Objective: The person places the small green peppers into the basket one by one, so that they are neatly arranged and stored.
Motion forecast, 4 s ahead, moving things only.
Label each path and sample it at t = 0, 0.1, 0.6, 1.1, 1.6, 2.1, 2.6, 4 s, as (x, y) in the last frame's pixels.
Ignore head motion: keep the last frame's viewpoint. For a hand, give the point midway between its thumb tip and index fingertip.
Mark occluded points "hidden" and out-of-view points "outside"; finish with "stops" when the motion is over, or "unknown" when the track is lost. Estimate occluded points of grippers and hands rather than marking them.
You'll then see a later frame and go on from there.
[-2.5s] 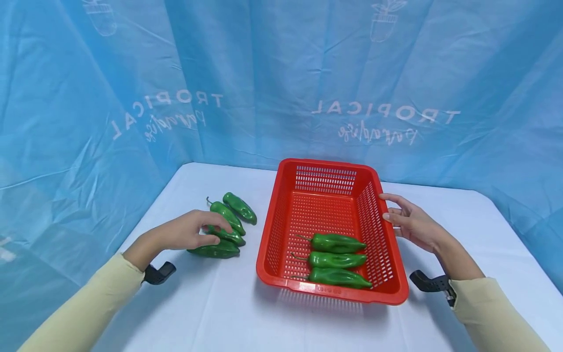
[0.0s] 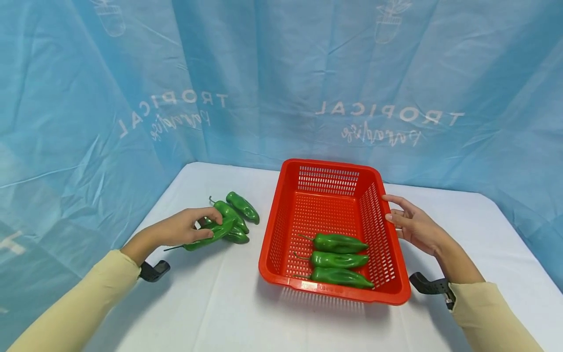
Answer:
green pepper: (210, 236) (210, 235) (223, 194) (284, 179) (320, 189) (325, 205) (335, 215) (339, 227)
left hand: (218, 231) (219, 230) (231, 188) (294, 175) (331, 185) (334, 204) (344, 215) (348, 228)

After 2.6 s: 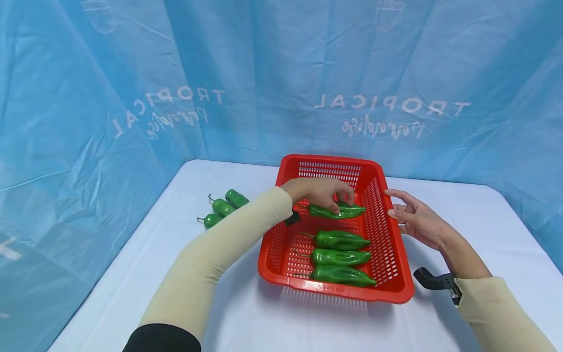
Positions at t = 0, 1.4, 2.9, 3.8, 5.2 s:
green pepper: (336, 211) (340, 223) stops
green pepper: (214, 222) (214, 222) (214, 222) (226, 230) (228, 230)
left hand: (345, 211) (349, 224) (301, 186) (225, 236) (234, 232)

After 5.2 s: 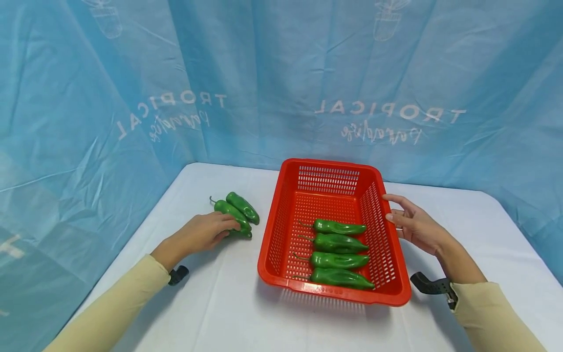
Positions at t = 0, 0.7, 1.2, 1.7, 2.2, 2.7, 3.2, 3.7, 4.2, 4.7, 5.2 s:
green pepper: (230, 231) (227, 229) (225, 231) (229, 220) (250, 203) (277, 179) (305, 170) (326, 176) (339, 191) (341, 201) (340, 211)
left hand: (234, 234) (232, 236) (226, 238) (235, 220) (254, 205) (283, 180) (312, 168) (334, 177) (347, 191) (349, 198) (347, 209)

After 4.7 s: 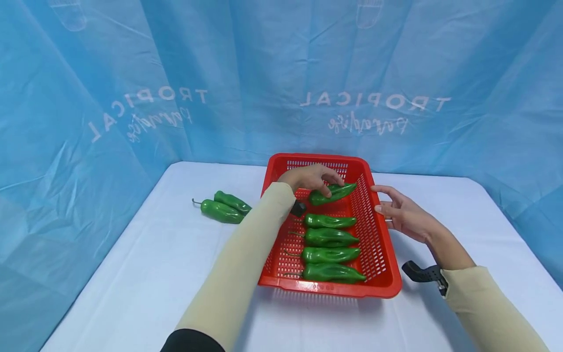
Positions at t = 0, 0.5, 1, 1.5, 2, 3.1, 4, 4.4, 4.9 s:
green pepper: (331, 195) (330, 205) stops
left hand: (339, 191) (337, 202) (335, 206) (335, 203) (304, 179) (221, 216) (220, 217) (223, 216) (228, 212)

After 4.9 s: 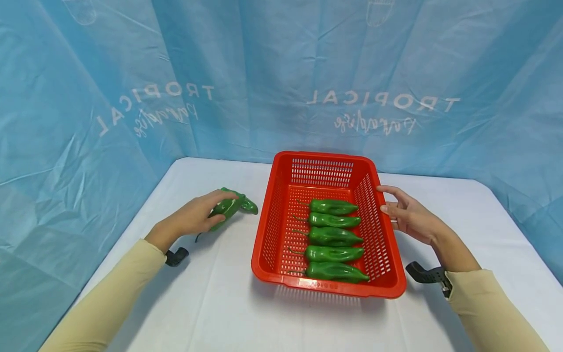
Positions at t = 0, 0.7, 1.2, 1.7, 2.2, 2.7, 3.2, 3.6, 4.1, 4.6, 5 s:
green pepper: (225, 210) (231, 212) (246, 183) (282, 160) (318, 168) (328, 175) (330, 187) (333, 193) stops
left hand: (232, 209) (238, 210) (252, 182) (291, 156) (325, 165) (335, 174) (338, 187) (340, 195) (338, 195) (339, 195) (330, 169)

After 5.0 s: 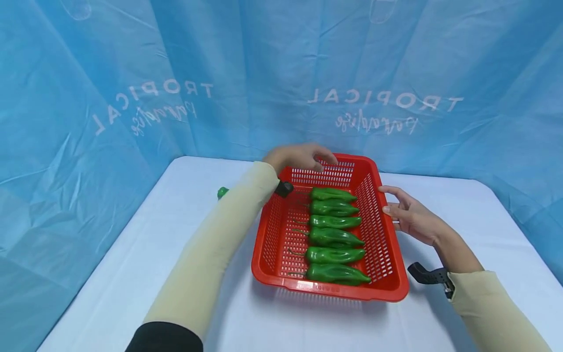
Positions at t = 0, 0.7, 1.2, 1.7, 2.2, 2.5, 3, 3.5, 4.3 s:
green pepper: (223, 194) (223, 194) (223, 194) (239, 205) (238, 204) (238, 204) (241, 197) (241, 197) (240, 205)
left hand: (331, 169) (271, 186) (239, 198) (238, 203) (234, 203) (236, 201) (241, 195) (244, 196) (247, 199)

